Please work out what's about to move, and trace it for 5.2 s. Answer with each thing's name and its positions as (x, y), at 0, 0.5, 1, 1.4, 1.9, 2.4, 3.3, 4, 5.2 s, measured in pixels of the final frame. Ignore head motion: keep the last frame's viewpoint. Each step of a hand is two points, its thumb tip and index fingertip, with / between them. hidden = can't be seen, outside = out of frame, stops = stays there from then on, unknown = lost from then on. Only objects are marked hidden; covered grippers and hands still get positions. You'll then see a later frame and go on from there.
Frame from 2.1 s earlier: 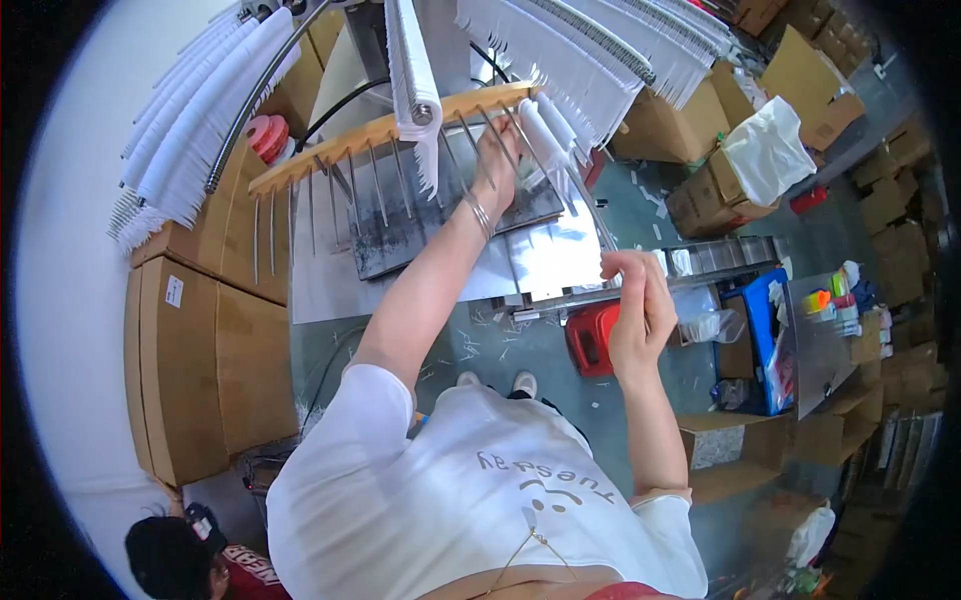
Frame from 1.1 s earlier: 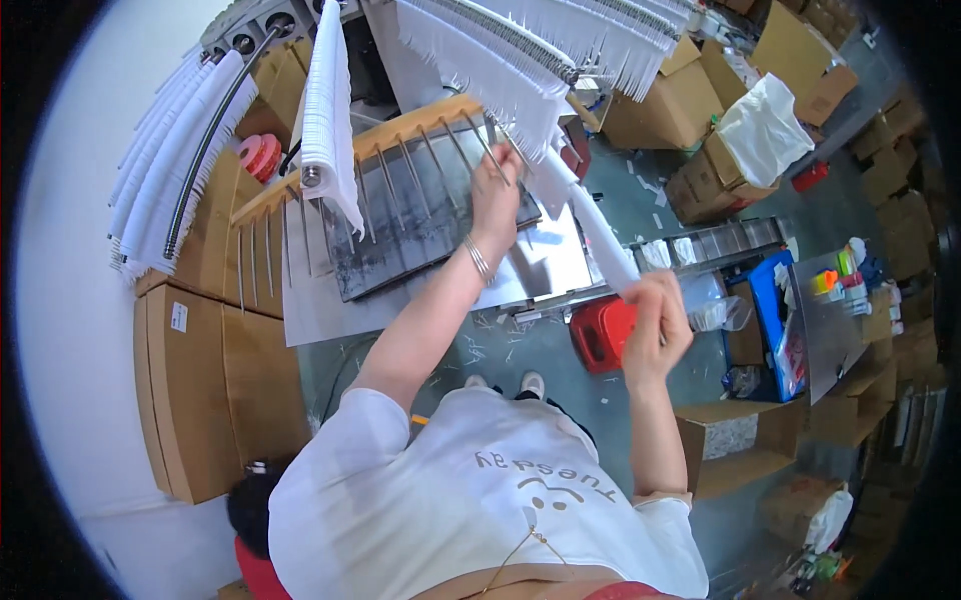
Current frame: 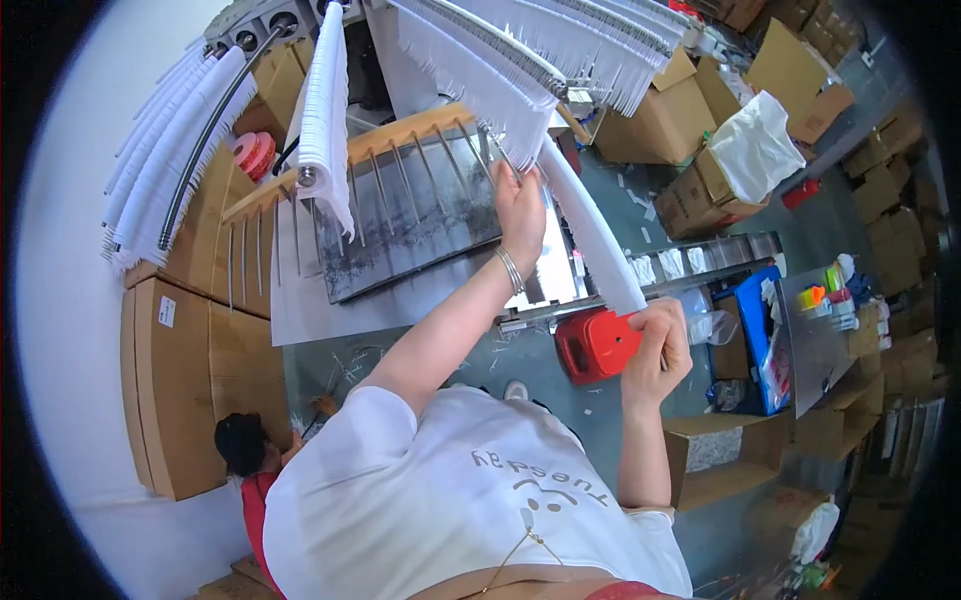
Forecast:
thin metal rod: (596, 232) (643, 274) (599, 362) (589, 375) (600, 391) (636, 349) (553, 275) (485, 273) (145, 407)
long bunch of white labels: (590, 228) (630, 271) (572, 337) (577, 360) (609, 377) (681, 304) (589, 258) (555, 250) (474, 385)
left hand: (530, 165)/(533, 153) (564, 183)/(572, 183) (626, 249)/(631, 262) (623, 267)/(633, 280) (553, 470)/(545, 467) (554, 439)/(547, 432) (395, 286)/(373, 259) (310, 306)/(282, 256) (147, 232)/(175, 179)
right hand: (657, 313)/(639, 326) (711, 384)/(687, 383) (575, 458)/(584, 446) (640, 264)/(619, 267) (638, 265)/(628, 278) (729, 247)/(709, 238) (750, 281)/(731, 268) (713, 302)/(697, 286) outside

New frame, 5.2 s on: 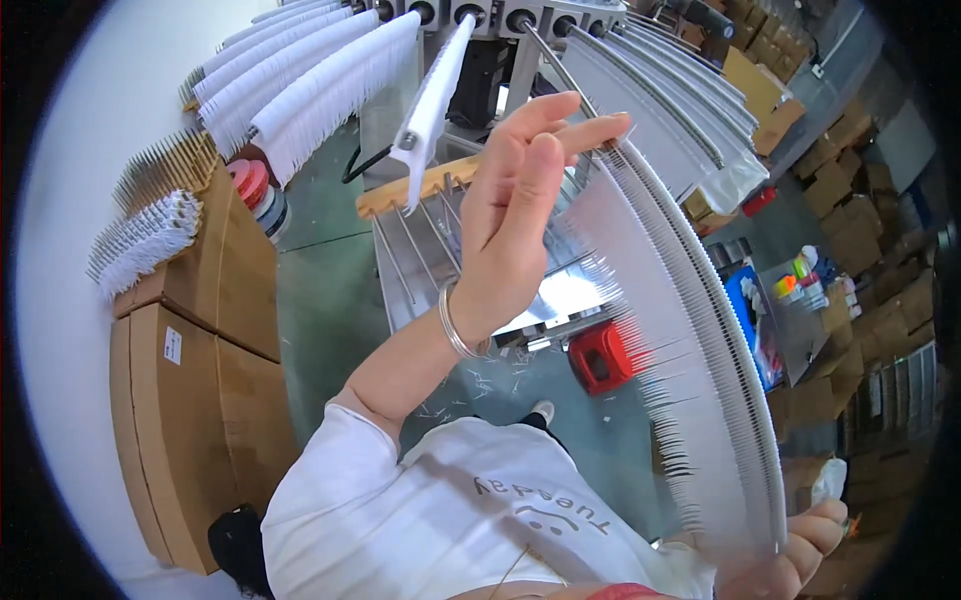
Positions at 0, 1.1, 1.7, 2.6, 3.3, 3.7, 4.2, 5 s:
thin metal rod: (721, 307) (627, 181) (706, 337) (666, 377) (730, 237) (714, 246) (708, 235) hidden
long bunch of white labels: (683, 330) (606, 128) (595, 105) (580, 114) (580, 114) (580, 114) (580, 114) hidden
small bunch of white labels: hidden hidden (666, 495) (736, 316) (740, 221) (717, 233) (692, 209) (617, 272)
left hand: (536, 140)/(584, 108) (530, 263)/(533, 237) (602, 198)/(582, 193) (746, 334)/(754, 291) (716, 249)/(702, 200) (602, 163)/(594, 157) (645, 193)/(642, 193) (571, 273)/(579, 281)
right hand: (761, 574)/(782, 565) (631, 255)/(656, 231) outside/(717, 549) (748, 295)/(739, 276) (765, 301)/(755, 294) (760, 306)/(747, 303) (734, 274)/(726, 273) (653, 259)/(653, 253)

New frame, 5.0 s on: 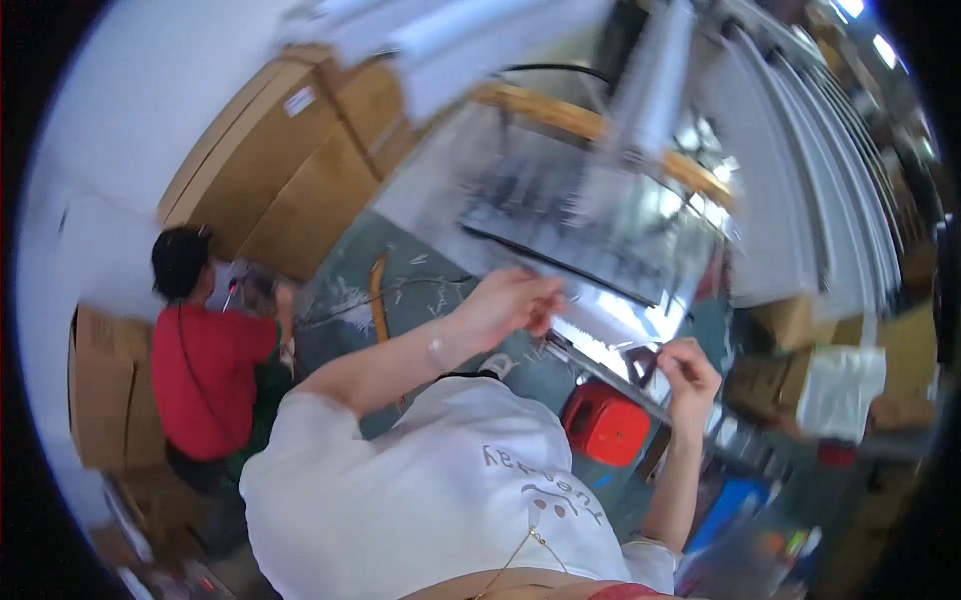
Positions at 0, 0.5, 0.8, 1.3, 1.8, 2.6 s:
small bunch of white labels: (596, 322) (587, 226) stops
wooden rack with metal pegs: (608, 132) (608, 132) (594, 118) (614, 115) (525, 284) (344, 145)
left hand: (555, 278)/(561, 295) (515, 179)/(535, 192) (383, 111)/(430, 111) (353, 145)/(407, 134) (321, 255)/(374, 244) (372, 359)/(376, 363)
right hand: (663, 362)/(667, 356) (688, 260)/(687, 252) (781, 250)/(765, 233) (793, 264)/(779, 252) (628, 396)/(623, 387) (339, 192)/(330, 202)

